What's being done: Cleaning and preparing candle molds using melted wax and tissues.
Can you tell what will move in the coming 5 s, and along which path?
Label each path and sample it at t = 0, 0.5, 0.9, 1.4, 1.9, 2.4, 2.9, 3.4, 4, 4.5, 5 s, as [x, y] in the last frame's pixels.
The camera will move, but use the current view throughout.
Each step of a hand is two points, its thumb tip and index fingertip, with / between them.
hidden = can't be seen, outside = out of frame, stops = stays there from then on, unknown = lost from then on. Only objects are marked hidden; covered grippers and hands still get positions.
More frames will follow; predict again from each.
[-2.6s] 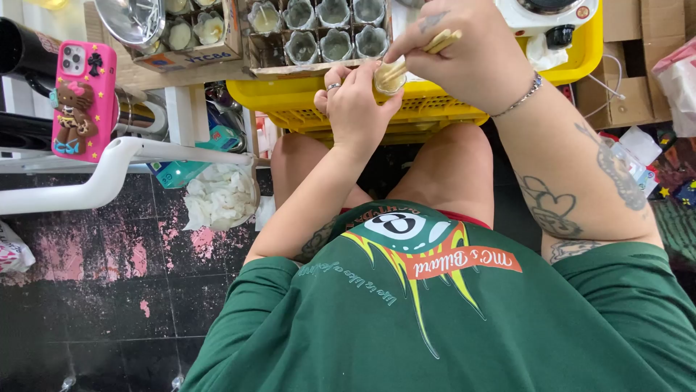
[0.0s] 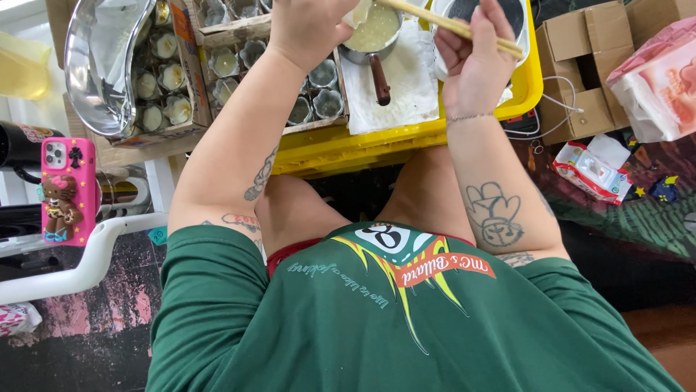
pair of wooden chopsticks: [448, 24] [437, 31] [421, 55] [421, 58] [428, 52] [429, 60] [418, 74] [426, 61] [430, 49] [453, 41] [436, 47]
flower-shaped glass candle mold: hidden [352, 17] [353, 19] [353, 22] hidden hidden hidden hidden hidden [355, 12] [335, 15]
right hand: [484, 17]/outside [473, 23]/[475, 6] [448, 60]/[444, 47] [434, 60]/[429, 54] [447, 51]/[443, 40] [438, 61]/[433, 54] [428, 76]/[420, 68] [434, 59]/[424, 50] [436, 42]/[430, 34] [479, 39]/[476, 30] [450, 45]/[443, 41]

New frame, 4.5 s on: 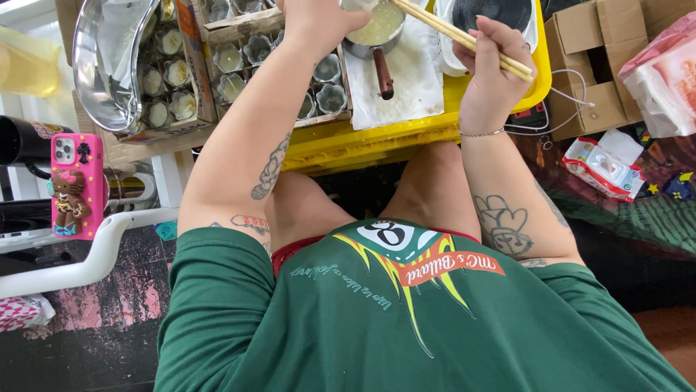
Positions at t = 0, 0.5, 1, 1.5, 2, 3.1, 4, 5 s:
pair of wooden chopsticks: [459, 36] [441, 42] [462, 52] [436, 39] [436, 71] [492, 38] [494, 52] [495, 52]
flower-shaped glass candle mold: [359, 7] [335, 13] [252, 45] [244, 85] [242, 93] [223, 108] stops
flower-shaped glass candle mold: [231, 87] [231, 87] [231, 87] [231, 87] [231, 87] [231, 87] hidden [309, 106]
left hand: [366, 19]/[339, 4] [348, 21]/[337, 6] [276, 56]/[252, 19] [269, 87]/[248, 56] [272, 94]/[249, 63] [259, 108]/[223, 89] [238, 69]/[225, 57] [333, 102]/[309, 90]
right hand: [486, 34]/[483, 24] [456, 40]/[449, 36] [484, 47]/[482, 37] [428, 58]/[420, 51] [450, 99]/[428, 96] [524, 35]/[541, 17] [529, 56]/[545, 39] [536, 58]/[551, 37]

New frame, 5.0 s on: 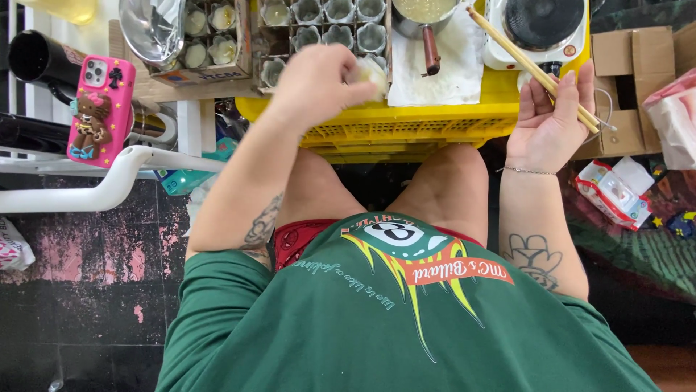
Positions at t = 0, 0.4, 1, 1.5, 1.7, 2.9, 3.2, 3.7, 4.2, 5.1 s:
pair of wooden chopsticks: [533, 70] [536, 88] [468, 105] [427, 112] [424, 115] [434, 114] [440, 113] [456, 104] [454, 112] [449, 108]
flower-shaped glass candle mold: [368, 78] [394, 100] [388, 106] [394, 107] [394, 107] [397, 109] stops
left hand: [372, 91]/[349, 75] [396, 119]/[379, 94] [398, 116]/[380, 97] [403, 121]/[384, 100] [408, 115]/[390, 89] [407, 120]/[398, 91] stops
right hand: [574, 80]/[590, 63] [582, 92]/[595, 75] [469, 89]/[466, 84] [422, 103]/[414, 97] [413, 113]/[403, 100] [425, 117]/[415, 109] [427, 114]/[415, 112] [448, 103]/[434, 104] [446, 113]/[433, 115] [441, 113]/[428, 111]

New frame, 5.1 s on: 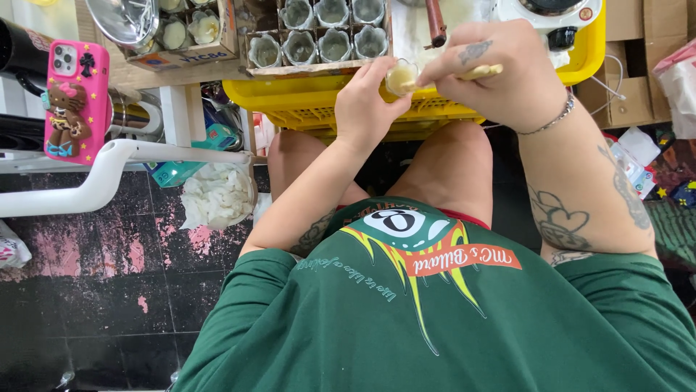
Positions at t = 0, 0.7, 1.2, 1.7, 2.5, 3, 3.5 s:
pair of wooden chopsticks: [451, 77] [451, 68] [452, 63] [483, 38] outside outside outside
flower-shaped glass candle mold: [400, 77] [400, 77] [402, 78] [394, 46] hidden hidden outside
left hand: [408, 93]/[395, 60] [410, 90]/[393, 62] [413, 91]/[395, 61] [407, 61]/[390, 25] unknown
right hand: [443, 84]/[429, 82] [439, 70]/[430, 65] [439, 60]/[431, 60] [481, 31]/[471, 33] outside outside outside

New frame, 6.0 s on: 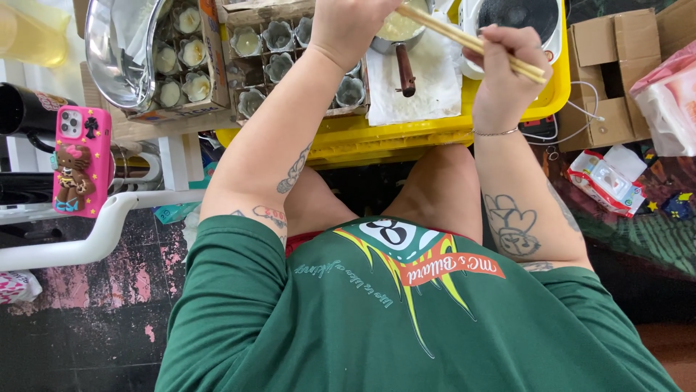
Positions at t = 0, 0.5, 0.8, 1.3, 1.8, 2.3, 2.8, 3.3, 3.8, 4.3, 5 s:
pair of wooden chopsticks: [468, 40] [465, 37] [464, 46] [455, 44] [456, 53] [449, 45] [434, 71] [489, 57] [498, 57] [518, 65] [516, 64]
flower-shaped glass candle mold: hidden hidden hidden [385, 12] [383, 12] [380, 13] [377, 13] [355, 51] [308, 68] [218, 49] [234, 58]
right hand: [489, 36]/[486, 37] [482, 30]/[480, 32] [480, 38]/[478, 43] [475, 41]/[474, 43] [473, 43]/[470, 46] [461, 39]/[458, 36] [433, 96]/[422, 91] [500, 65]/[504, 56] [528, 57]/[542, 45] [572, 66]/[555, 64] [583, 72]/[552, 77]

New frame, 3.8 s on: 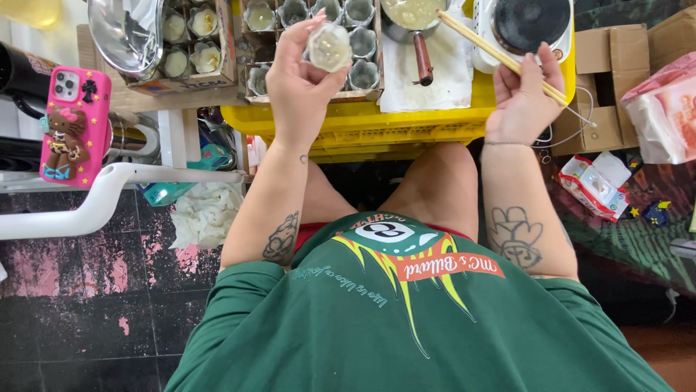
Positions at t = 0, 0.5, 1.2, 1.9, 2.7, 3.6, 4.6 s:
pair of wooden chopsticks: [502, 58] [522, 66] [520, 65] [523, 69] [528, 74] [475, 103] [413, 90]
flower-shaped glass candle mold: [328, 47] [235, 23] [250, 33] [265, 43] stops
flower-shaped glass candle mold: [258, 16] [258, 16] [258, 16] [297, 33] [338, 50] [375, 103] [379, 103]
left hand: [345, 65]/[320, 23] [256, 39]/[228, 18] [269, 23]/[246, 5] [268, 14]/outside [342, 72]/[315, 42] [384, 118]/[367, 93] [390, 114]/[374, 88]
right hand: [532, 59]/[545, 48] [573, 69]/[557, 67] [583, 76]/[553, 80] [586, 76]/[561, 73] [593, 81]/[565, 78] [499, 83]/[501, 94] [381, 96]/[402, 91]

